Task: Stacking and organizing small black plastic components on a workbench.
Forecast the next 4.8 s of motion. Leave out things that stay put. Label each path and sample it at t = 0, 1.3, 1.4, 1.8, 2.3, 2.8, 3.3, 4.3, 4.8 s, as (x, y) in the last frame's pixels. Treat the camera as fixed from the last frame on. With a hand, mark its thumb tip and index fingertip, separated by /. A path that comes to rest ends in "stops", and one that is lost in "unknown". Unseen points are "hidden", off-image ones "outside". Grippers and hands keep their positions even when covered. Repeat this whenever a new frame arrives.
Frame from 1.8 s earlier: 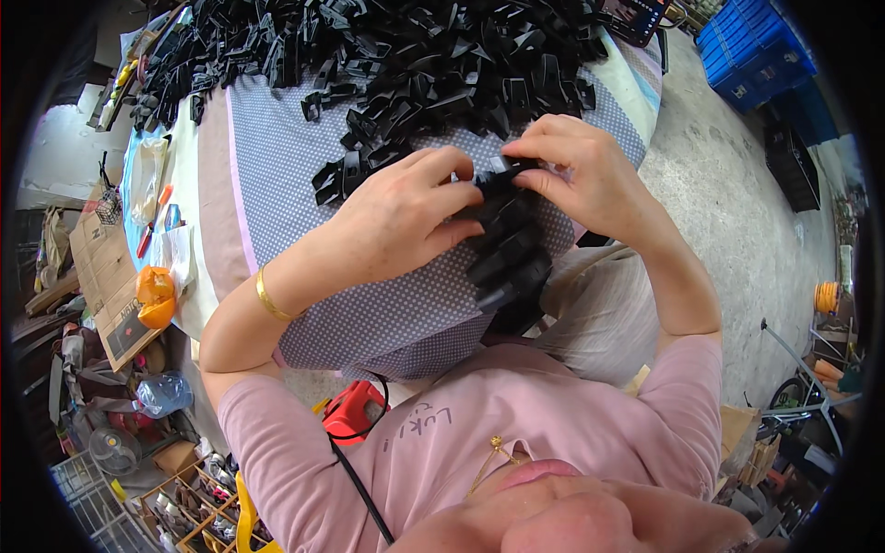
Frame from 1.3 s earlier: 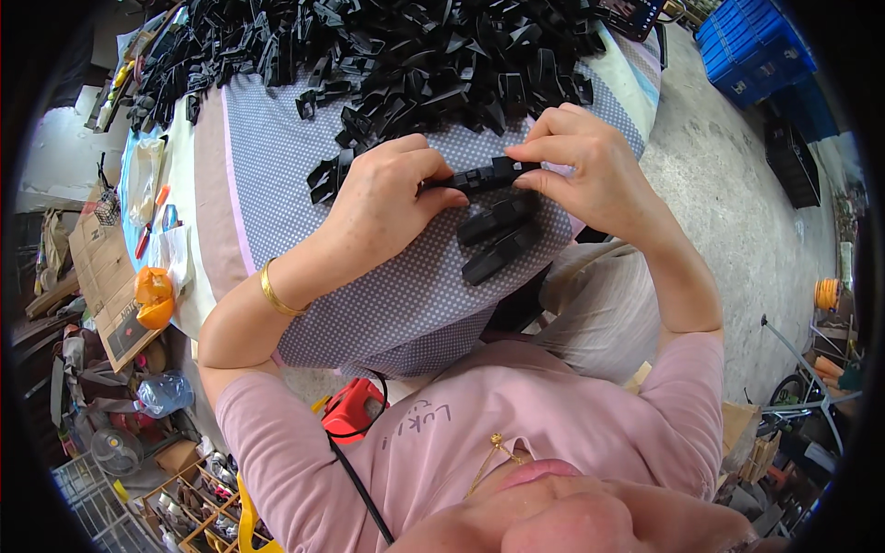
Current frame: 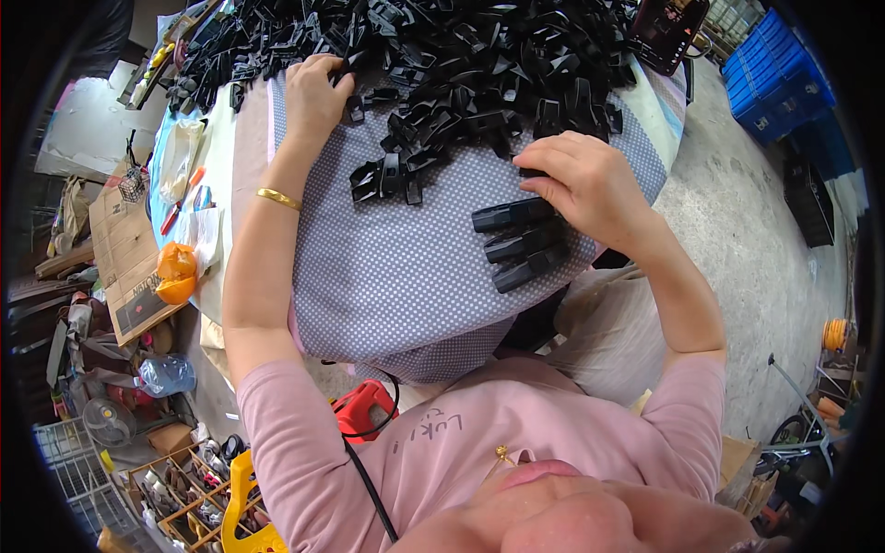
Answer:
long black plastic clip body: (340, 72) (489, 181) (492, 182) (501, 239) stops
small black plastic clip cap: (532, 171) (538, 181) (537, 182) (537, 233) stops
long black plastic clip body: hidden hidden hidden hidden (416, 89) (489, 197) (497, 192) (489, 218) (489, 218)
small black plastic clip cap: hidden hidden hidden hidden (555, 135) (529, 195) (534, 170) (527, 218) (527, 218)
left hand: (351, 75)/(338, 60) (481, 196)/(477, 171) (483, 194)/(479, 174) (471, 149)/(463, 134) (405, 108)/(406, 87) (490, 212)/(493, 172) (479, 196)/(480, 170) (377, 67)/(363, 33) (376, 65)/(357, 52)
right hand: (533, 183)/(522, 160) (553, 194)/(546, 169) (551, 194)/(544, 169) (537, 203)/(531, 176) (543, 145)/(547, 119) (539, 203)/(523, 177) (537, 189)/(530, 158) (536, 144)/(544, 103) (535, 141)/(540, 125)

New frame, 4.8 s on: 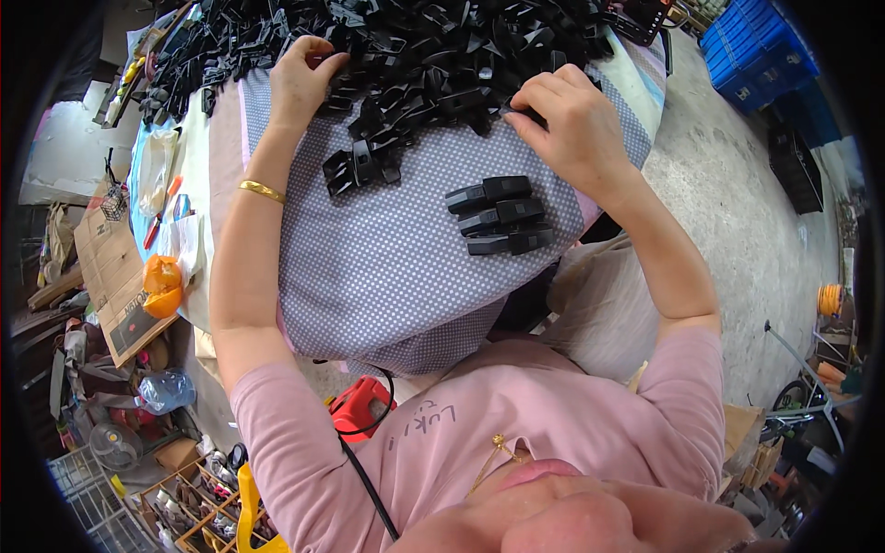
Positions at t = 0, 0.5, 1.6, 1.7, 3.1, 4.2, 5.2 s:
long black plastic clip body: (321, 61) (486, 157) (477, 236) stops
small black plastic clip cap: (531, 115) (539, 146) (515, 244) stops
long black plastic clip body: hidden hidden hidden hidden (492, 150) (476, 161) (502, 217)
small black plastic clip cap: hidden hidden hidden hidden (529, 119) (519, 148) (541, 221)
left hand: (347, 55)/(327, 44) (468, 176)/(482, 138) (386, 49)/(371, 15) (385, 49)/(370, 18) (460, 167)/(489, 138) (468, 175)/(464, 157) (340, 94)/(341, 71)
right hand: (515, 118)/(518, 101) (551, 160)/(542, 134) (481, 125)/(482, 91) (481, 124)/(484, 95) (535, 128)/(525, 103) (537, 158)/(530, 134) (496, 130)/(488, 106)

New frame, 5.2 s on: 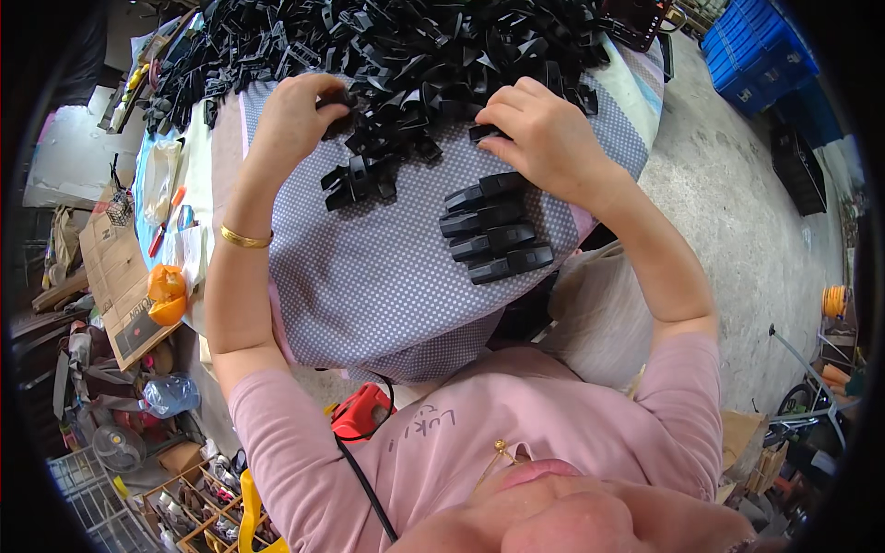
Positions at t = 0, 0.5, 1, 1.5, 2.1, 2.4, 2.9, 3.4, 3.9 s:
long black plastic clip body: (336, 100) (452, 160) (462, 175) (459, 181) (456, 183) (471, 204) stops
small black plastic clip cap: (485, 133) (514, 147) (514, 199) (498, 172) (487, 180) (508, 205) stops
long black plastic clip body: hidden hidden hidden hidden hidden hidden (320, 77) (461, 170) (463, 169)
small black plastic clip cap: hidden hidden (473, 149) (473, 149) (473, 149) (473, 149) (482, 153) (499, 152) (500, 154)
left hand: (337, 108)/(337, 84) (455, 170)/(456, 140) (463, 189)/(464, 160) (442, 199)/(439, 178) (449, 199)/(436, 180) (366, 87)/(369, 61) (331, 80)/(325, 62) (457, 184)/(468, 134) (446, 182)/(441, 166)
right hand: (491, 142)/(482, 118) (520, 158)/(508, 130) (526, 199)/(505, 174) (513, 184)/(497, 156) (485, 192)/(479, 163) (482, 163)/(478, 123) (488, 164)/(484, 135) (510, 132)/(498, 124) (511, 167)/(504, 139)

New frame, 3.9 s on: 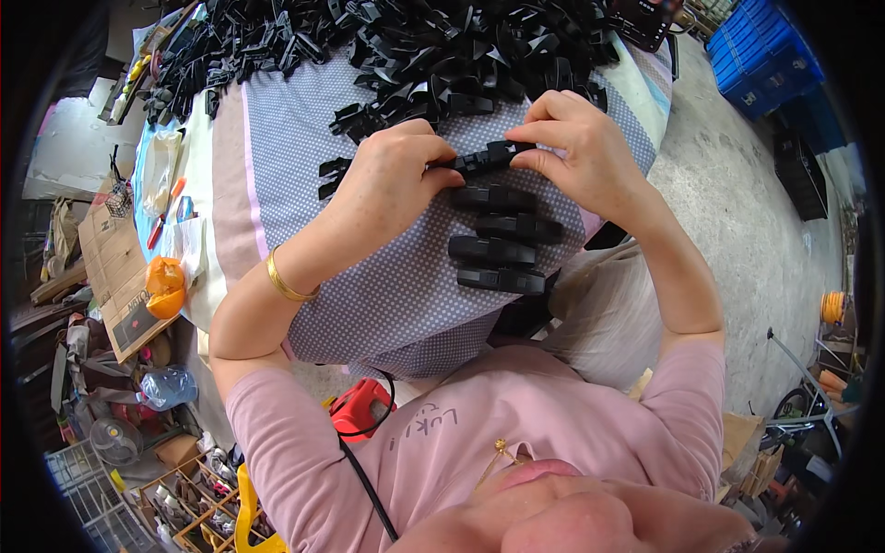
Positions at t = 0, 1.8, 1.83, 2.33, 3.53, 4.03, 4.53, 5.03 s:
long black plastic clip body: (470, 163) hidden hidden (488, 259) stops
small black plastic clip cap: (509, 149) hidden hidden (523, 246) stops
long black plastic clip body: hidden (470, 195) (464, 188) (474, 184) (477, 225) stops
small black plastic clip cap: hidden (514, 186) (512, 188) (522, 158) (511, 218) stops
long black plastic clip body: hidden hidden hidden hidden (351, 55) (373, 43) (516, 187) (483, 189)
small black plastic clip cap: hidden (504, 130) (504, 130) (504, 130) (500, 137) (533, 125) (533, 153) (518, 170)
left hand: (453, 176)/(448, 159) (464, 206)/(462, 166) (464, 203)/(462, 162) (457, 183)/(464, 153) (359, 48)/(342, 42) (354, 69)/(351, 59) (484, 218)/(488, 204) (461, 200)/(491, 155)
right hand: (520, 162)/(513, 135) (504, 204)/(489, 156) (506, 207)/(492, 158) (528, 178)/(521, 145) (498, 146)/(495, 119) (531, 122)/(528, 102) (529, 166)/(521, 137) (514, 190)/(509, 160)

